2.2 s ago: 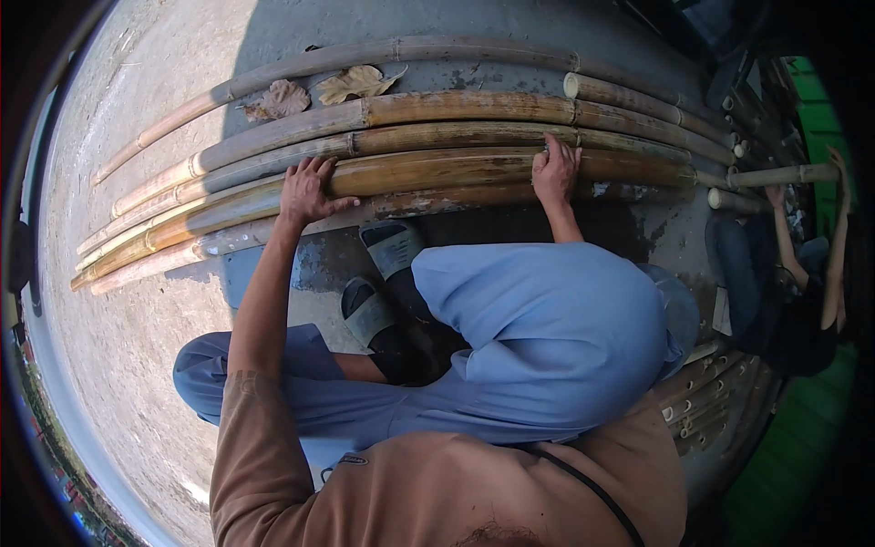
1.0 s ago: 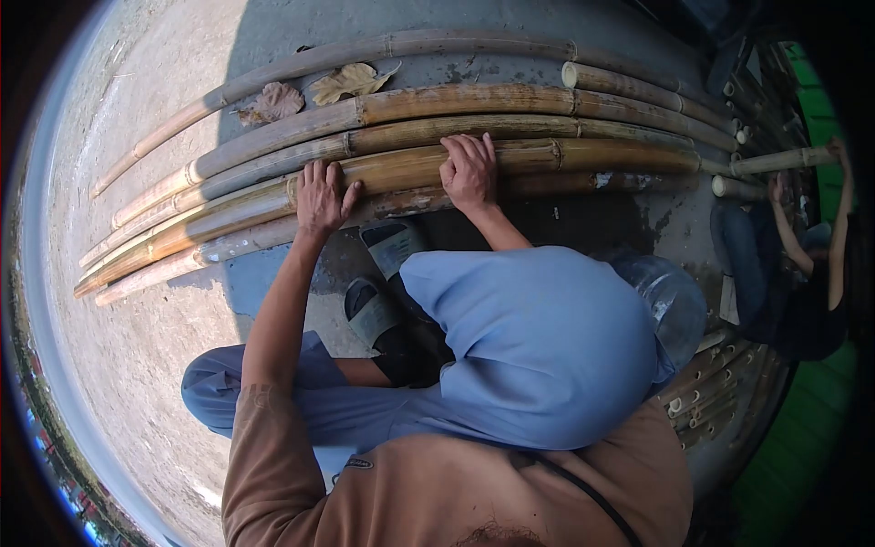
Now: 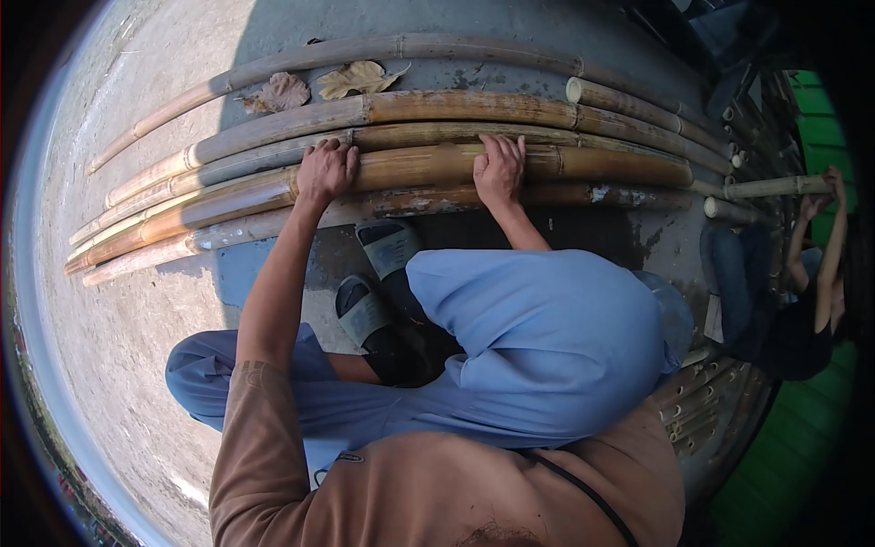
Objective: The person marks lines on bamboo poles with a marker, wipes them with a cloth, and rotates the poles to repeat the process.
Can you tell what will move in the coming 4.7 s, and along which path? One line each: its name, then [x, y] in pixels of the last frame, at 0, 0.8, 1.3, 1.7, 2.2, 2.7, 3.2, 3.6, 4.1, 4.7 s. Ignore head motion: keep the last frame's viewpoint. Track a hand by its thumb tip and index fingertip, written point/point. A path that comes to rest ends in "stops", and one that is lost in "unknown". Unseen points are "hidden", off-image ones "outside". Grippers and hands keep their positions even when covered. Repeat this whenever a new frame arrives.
thick glossy golden-brown bamboo pole: [394, 168] [387, 169] [394, 170] [394, 168] [368, 172] [363, 175] stops
left hand: [355, 149]/[348, 153] [353, 151]/[343, 149] [353, 153]/[344, 150] [353, 157]/[344, 151] [361, 153]/[350, 155] [361, 153]/[351, 152] [362, 153]/[350, 150] [360, 153]/[347, 146] [361, 154]/[349, 148] [373, 171]/[351, 158]
right hand: [484, 152]/[483, 136] [406, 160]/[410, 152] [458, 145]/[463, 139] [532, 137]/[535, 135] [429, 156]/[431, 147] [432, 152]/[432, 144] [545, 151]/[550, 147] [447, 154]/[451, 148] [436, 158]/[441, 150] [507, 148]/[511, 143]

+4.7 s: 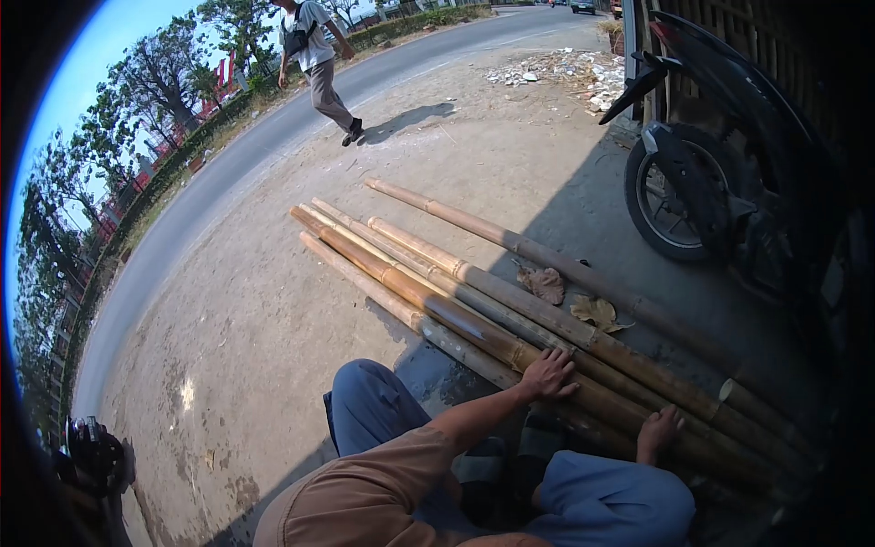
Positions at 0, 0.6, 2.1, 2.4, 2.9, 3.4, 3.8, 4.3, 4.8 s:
thick glossy golden-brown bamboo pole: [563, 382] [558, 370] [557, 372] [571, 374] [575, 376] [609, 396] [601, 403] [607, 409] [608, 407]
left hand: [576, 384]/[568, 366] [582, 364]/[570, 364] [585, 382]/[574, 364] [590, 365]/[576, 367] [590, 367]/[580, 364] [588, 374]/[577, 366] [580, 369]/[573, 367] [578, 381]/[570, 368] [580, 371]/[570, 367]
right hand: [660, 416]/[664, 414] [691, 426]/[699, 423] [650, 401]/[654, 401] [636, 395]/[640, 393] [599, 384]/[603, 382] [664, 408]/[669, 408] [668, 421]/[673, 423] [601, 400]/[610, 395] [613, 394]/[625, 391]

